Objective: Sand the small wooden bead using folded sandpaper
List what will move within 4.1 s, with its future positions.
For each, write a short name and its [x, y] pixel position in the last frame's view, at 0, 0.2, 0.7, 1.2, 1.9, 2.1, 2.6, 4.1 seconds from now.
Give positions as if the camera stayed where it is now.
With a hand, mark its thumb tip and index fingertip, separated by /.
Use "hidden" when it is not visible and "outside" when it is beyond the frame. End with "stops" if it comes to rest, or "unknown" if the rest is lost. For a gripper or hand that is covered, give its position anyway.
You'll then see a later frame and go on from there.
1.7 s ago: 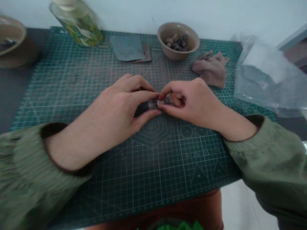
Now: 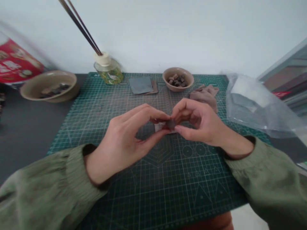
small dark wooden bead: [171, 124] [170, 126] [171, 129] [171, 130] [172, 131] [171, 130] [171, 132] [172, 133]
left hand: [168, 130]/[170, 123] [167, 131]/[169, 124] [167, 132]/[169, 125] [168, 133]/[169, 127] [170, 137]/[170, 129] [166, 136]/[169, 129] [166, 135]/[169, 131] [167, 140]/[165, 143]
right hand: [173, 141]/[174, 121] [174, 144]/[173, 122] [176, 149]/[174, 124] [177, 146]/[175, 124] [178, 144]/[176, 124] [177, 146]/[175, 125] [178, 150]/[176, 129] [180, 155]/[180, 132]

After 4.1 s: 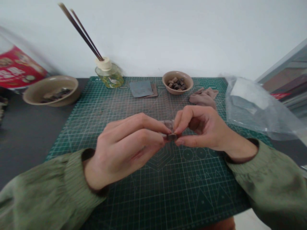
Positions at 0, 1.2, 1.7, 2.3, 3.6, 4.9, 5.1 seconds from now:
small dark wooden bead: [172, 137] [172, 131] [171, 131] [171, 131] [165, 127] [170, 120] [170, 118]
folded strip of sandpaper: [166, 124] [166, 124] [166, 124] [166, 124] [161, 132] [162, 128] [159, 122]
left hand: [168, 144]/[165, 147] [169, 138]/[171, 129] [168, 137]/[169, 128] [169, 137]/[170, 128] [166, 137]/[166, 126] [160, 133]/[165, 120] [156, 128]/[163, 119]
right hand: [181, 159]/[180, 135] [179, 152]/[176, 127] [178, 151]/[175, 126] [177, 149]/[176, 128] [169, 132]/[164, 125] [171, 123]/[172, 119] [171, 122]/[173, 118]

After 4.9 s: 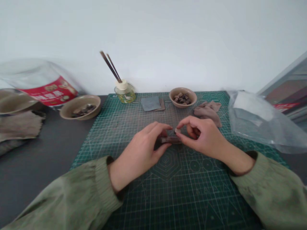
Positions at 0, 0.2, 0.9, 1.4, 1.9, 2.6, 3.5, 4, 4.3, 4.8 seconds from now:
small dark wooden bead: [177, 131] [177, 130] [177, 130] [176, 133] [174, 135] [177, 133] [175, 132] [176, 136] [175, 138] [176, 139]
folded strip of sandpaper: [170, 139] [167, 133] [171, 134] [171, 138] [171, 138] [172, 138] [169, 138] stops
left hand: [168, 143]/[172, 132] [164, 139]/[171, 130] [167, 140]/[172, 136] [169, 143]/[173, 139] [169, 142]/[172, 139] [169, 142]/[170, 142] [173, 142]/[173, 132] [174, 141]/[174, 135] [173, 142]/[174, 135] [173, 144]/[175, 137]
right hand: [178, 134]/[178, 130] [178, 133]/[179, 130] [178, 134]/[179, 130] [177, 135]/[178, 133] [174, 137]/[175, 133] [175, 136]/[176, 133] [176, 141]/[176, 131] [178, 147]/[177, 133] [179, 151]/[178, 134] [180, 153]/[178, 134]

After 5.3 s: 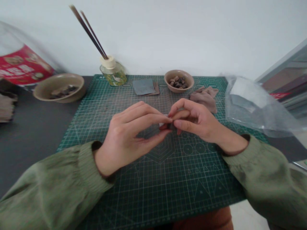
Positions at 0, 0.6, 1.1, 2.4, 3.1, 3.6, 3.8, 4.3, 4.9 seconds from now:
right hand: [173, 129]/[171, 117] [174, 127]/[169, 118] [173, 137]/[170, 117] [176, 135]/[173, 119] [174, 129]/[172, 122] [174, 139]/[174, 119] [173, 137]/[174, 118] [171, 137]/[176, 122] [174, 137]/[178, 120]

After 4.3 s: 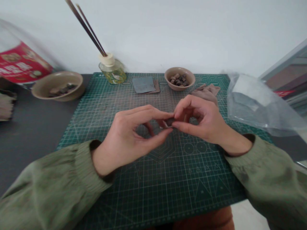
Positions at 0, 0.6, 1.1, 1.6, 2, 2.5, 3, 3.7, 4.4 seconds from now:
small dark wooden bead: [170, 121] [170, 123] [161, 122] [163, 121] [168, 124] [167, 127] [168, 129] stops
folded strip of sandpaper: [164, 124] [164, 124] [169, 121] [171, 116] [178, 121] [179, 131] [176, 131] [178, 135] [178, 137]
left hand: [170, 130]/[175, 120] [169, 127]/[169, 123] [158, 124]/[160, 119] [163, 123]/[164, 120] [167, 127]/[169, 125] [165, 130]/[165, 127] [166, 131]/[166, 128] stops
right hand: [171, 135]/[176, 120] [175, 135]/[179, 118] [173, 122]/[177, 114] [173, 119]/[179, 120] [173, 116]/[168, 122] [169, 130]/[172, 122] [169, 130]/[169, 123] [165, 132]/[173, 128] [167, 131]/[173, 131]

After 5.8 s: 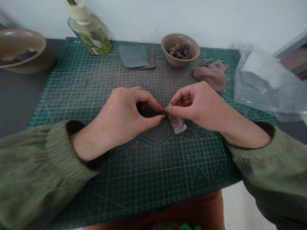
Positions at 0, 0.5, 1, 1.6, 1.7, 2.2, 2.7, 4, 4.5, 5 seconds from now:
folded strip of sandpaper: [176, 121] [178, 122] [179, 122] [177, 120] [179, 122] [179, 121] [176, 120] [180, 116] [177, 120] [176, 121]
right hand: [164, 114]/[171, 115] [162, 115]/[173, 115] [168, 114]/[173, 115] [169, 114]/[173, 114] [169, 115]/[174, 115] [168, 114]/[173, 114] [164, 113]/[170, 113] [163, 106]/[173, 108] [161, 112]/[172, 113] [165, 113]/[172, 112]

